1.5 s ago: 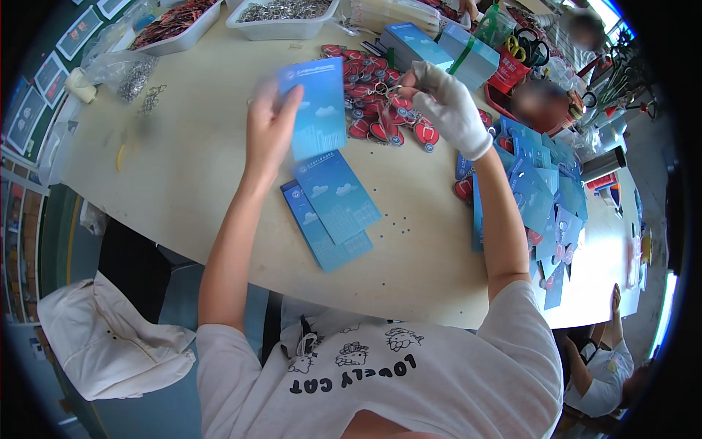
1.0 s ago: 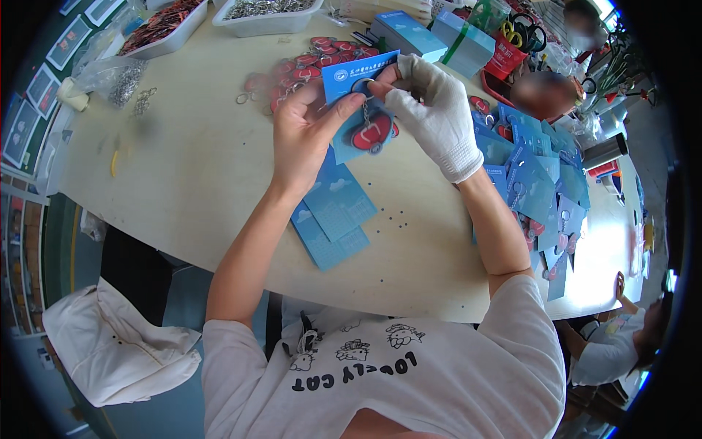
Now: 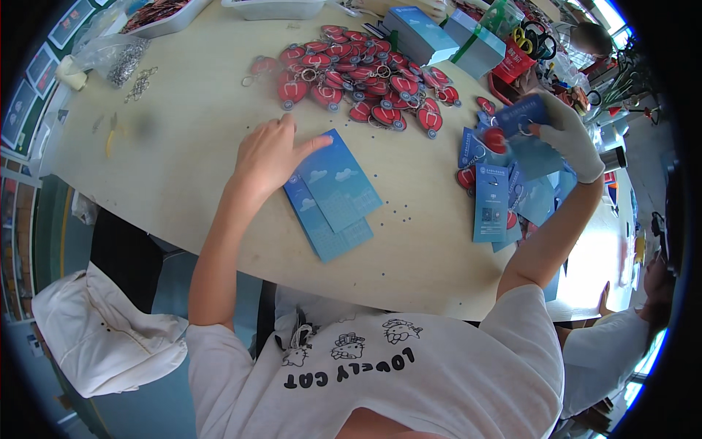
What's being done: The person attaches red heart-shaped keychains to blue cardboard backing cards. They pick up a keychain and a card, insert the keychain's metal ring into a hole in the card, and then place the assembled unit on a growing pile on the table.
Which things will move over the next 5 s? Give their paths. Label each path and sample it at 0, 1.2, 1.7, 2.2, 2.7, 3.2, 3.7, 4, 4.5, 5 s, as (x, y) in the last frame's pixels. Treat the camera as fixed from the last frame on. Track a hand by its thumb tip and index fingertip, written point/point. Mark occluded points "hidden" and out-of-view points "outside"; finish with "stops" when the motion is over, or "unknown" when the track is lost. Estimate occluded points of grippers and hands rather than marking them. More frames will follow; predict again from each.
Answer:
blue backing card: (339, 181) (344, 77) (343, 96) (341, 73) (344, 90) (528, 132) hidden hidden hidden hidden
red heart keychain: hidden (314, 106) (340, 125) (333, 102) (344, 117) (491, 124) hidden hidden hidden hidden
blue backing card: hidden (346, 180) (346, 180) (346, 180) (346, 180) (346, 180) (342, 173) (310, 192) (303, 180) (303, 121)
left hand: (320, 143)/(296, 127) (337, 51)/(333, 54) (327, 62)/(328, 60) (330, 52)/(333, 45) (331, 64)/(327, 40) (342, 129)/(302, 117) (332, 132)/(329, 126) (310, 144)/(307, 139) (305, 128)/(300, 125) (287, 75)/(286, 78)
right hand: (531, 126)/(524, 99) (369, 69)/(366, 59) (353, 70)/(354, 62) (362, 45)/(369, 39) (357, 64)/(358, 40) (534, 111)/(523, 84) (442, 97)/(446, 91) (439, 94)/(443, 91) (379, 68)/(370, 64) (367, 90)/(363, 83)

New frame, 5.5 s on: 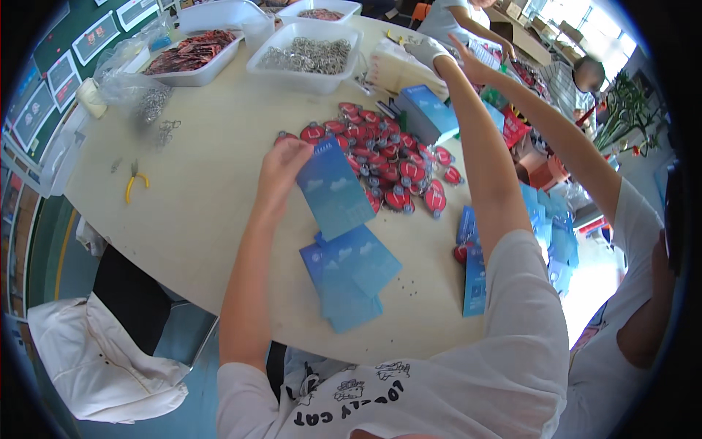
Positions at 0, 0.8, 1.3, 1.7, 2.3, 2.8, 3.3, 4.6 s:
blue backing card: (333, 189) (330, 183) (336, 181) (340, 184) (323, 199) (330, 194) (327, 188) (329, 174)
cream bundle of packaging bags: (404, 70) (435, 29) (630, 155) (614, 297) (588, 303) stops
black-handled scissors: hidden hidden hidden hidden hidden (557, 91) (584, 280) (535, 94)
left hand: (308, 148)/(308, 149) (310, 152)/(310, 152) (300, 143)/(301, 142) (291, 144)/(293, 140) (291, 150)/(291, 146) (282, 155)/(284, 150) (290, 150)/(293, 143) (281, 138)/(293, 138)
right hand: (402, 50)/(409, 46) (437, 2)/outside (647, 129)/(642, 123) (627, 291)/(629, 288) (611, 160)/(613, 152) (588, 98)/(591, 94) (587, 299)/(585, 294) (533, 86)/(535, 81)

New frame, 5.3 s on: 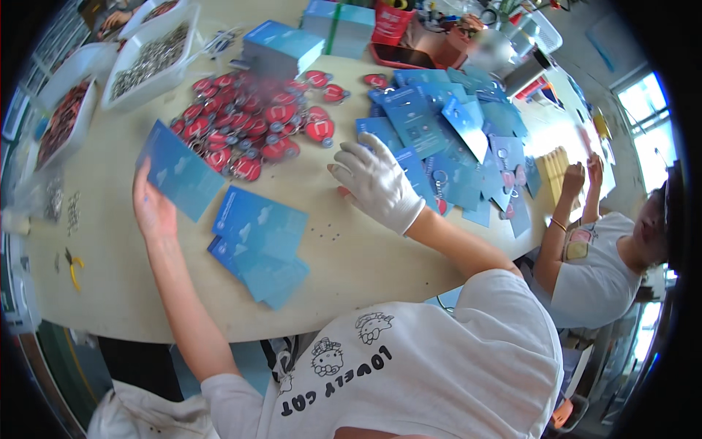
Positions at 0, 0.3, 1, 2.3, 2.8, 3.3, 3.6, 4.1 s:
blue backing card: (182, 171) (186, 172) (195, 170) (214, 156) (172, 150) (188, 152) (186, 153) (181, 157)
red heart keychain: (376, 80) (376, 80) (376, 80) (345, 86) (259, 111) (217, 167) (208, 168) (203, 172)
pile of blue cards with keychains: (450, 143) (467, 134) (482, 136) (467, 143) stops
left hand: (146, 160)/(155, 148) (148, 161)/(157, 150) (159, 160)/(166, 148) (195, 151)/(194, 138) (164, 141)/(165, 139) (185, 144)/(178, 127) (180, 143)/(178, 131) (170, 147)/(169, 135)
right hand: (348, 191)/(334, 169) (383, 151)/(371, 132) (390, 118)/(385, 98) (343, 88)/(346, 82) (266, 88)/(259, 75) (201, 128)/(202, 111) (201, 127)/(202, 103) (193, 133)/(197, 104)

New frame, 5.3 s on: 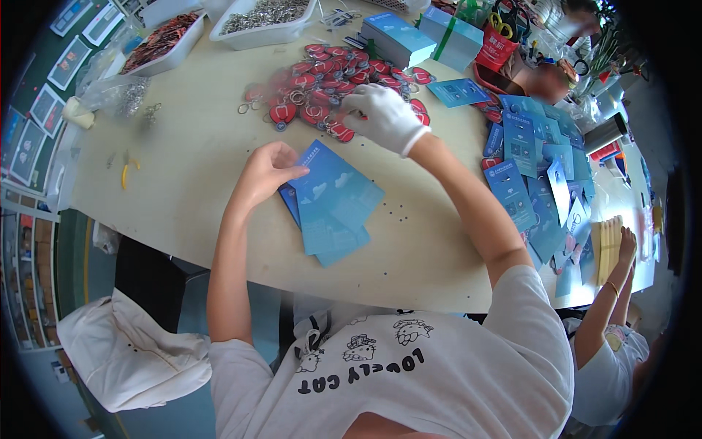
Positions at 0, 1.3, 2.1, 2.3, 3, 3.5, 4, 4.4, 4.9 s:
blue backing card: (340, 184) (336, 95) (344, 100) (466, 103) hidden hidden hidden hidden hidden
red heart keychain: (342, 130) (347, 119) (346, 128) (435, 123) hidden hidden hidden hidden hidden
blue backing card: hidden (323, 208) (323, 208) (323, 208) (314, 142) (349, 100) (352, 112) (367, 103) (353, 92)
red heart keychain: hidden hidden hidden hidden (376, 122) (369, 130) (344, 140) (346, 134) (348, 128)
left hand: (306, 169)/(294, 160) (339, 81)/(336, 69) (336, 81)/(339, 77) (314, 142)/(298, 132) (280, 125)/(280, 129) (340, 85)/(340, 84) (335, 91)/(336, 79) (330, 88)/(328, 82) (338, 91)/(339, 76)
right hand: (348, 120)/(353, 109) (355, 70)/(354, 68) (360, 79)/(356, 53) (461, 85)/(446, 59) (400, 108)/(397, 99) (368, 88)/(359, 83) (354, 88)/(352, 80) (356, 88)/(351, 74) (361, 87)/(355, 79)

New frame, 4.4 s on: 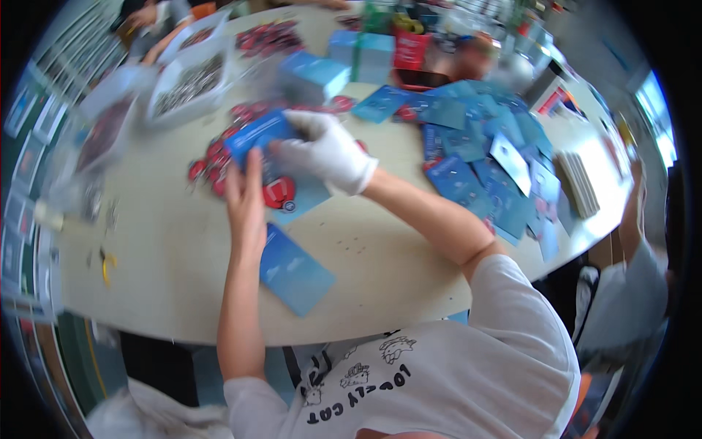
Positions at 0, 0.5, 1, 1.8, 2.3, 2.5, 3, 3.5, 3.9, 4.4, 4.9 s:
blue backing card: (280, 165) (264, 159) (385, 113) hidden hidden hidden hidden hidden hidden hidden hidden
red heart keychain: (279, 192) (278, 187) (350, 137) hidden hidden hidden hidden hidden hidden hidden hidden
blue backing card: (294, 270) (294, 270) (294, 270) (286, 266) (272, 262) (258, 265) (226, 208) (294, 164) (287, 172) (297, 187) hidden
red heart keychain: hidden hidden hidden hidden hidden hidden (310, 169) (308, 182) (298, 192) (308, 211) hidden
left hand: (251, 155)/(250, 147) (257, 156)/(255, 141) (266, 217)/(247, 204) (272, 258)/(244, 246) (251, 254)/(231, 247) (236, 256)/(223, 250) (205, 210)/(203, 205) (281, 162)/(284, 153) (281, 164)/(280, 155) (283, 167)/(280, 150) (262, 256)/(240, 249)
right hand: (272, 149)/(265, 135) (276, 146)/(270, 139) (382, 101)/(375, 93) (359, 169)/(354, 141) (344, 161)/(342, 151) (345, 158)/(339, 140) (333, 148)/(326, 144) (311, 150)/(306, 142) (313, 146)/(314, 128) (301, 165)/(295, 153) (393, 100)/(394, 82)

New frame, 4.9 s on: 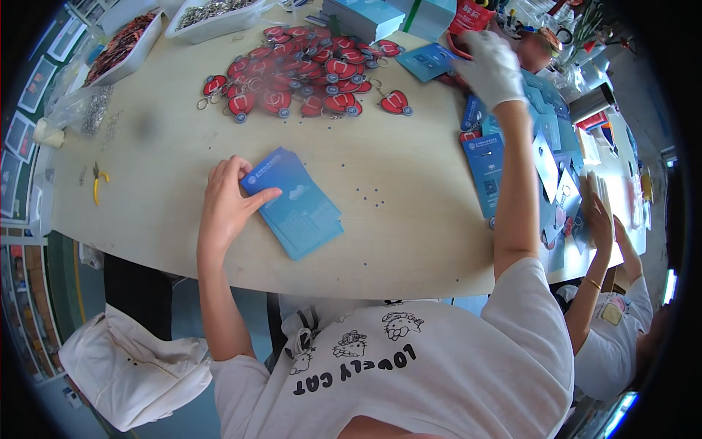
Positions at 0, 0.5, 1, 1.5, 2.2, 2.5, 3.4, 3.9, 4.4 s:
blue backing card: (291, 201) (276, 182) (326, 106) (345, 95) (386, 119) (511, 107) hidden hidden hidden
red heart keychain: (395, 103) (388, 94) (347, 129) (339, 132) (357, 146) hidden hidden hidden hidden
blue backing card: hidden hidden (299, 210) (299, 210) (299, 210) (298, 204) (260, 190) (227, 87) (225, 73)
left hand: (270, 186)/(247, 174) (242, 162)/(234, 158) (306, 72)/(303, 63) (331, 89)/(317, 70) (331, 130)/(311, 92) (274, 182)/(252, 170) (234, 158)/(228, 145) (197, 81)/(191, 76) (201, 83)/(202, 78)
right hand: (453, 61)/(459, 43) (393, 72)/(389, 64) (365, 82)/(361, 68) (363, 81)/(370, 52) (401, 98)/(380, 57) (492, 75)/(491, 46) (334, 54)/(330, 41) (338, 73)/(330, 61) (336, 81)/(337, 76)

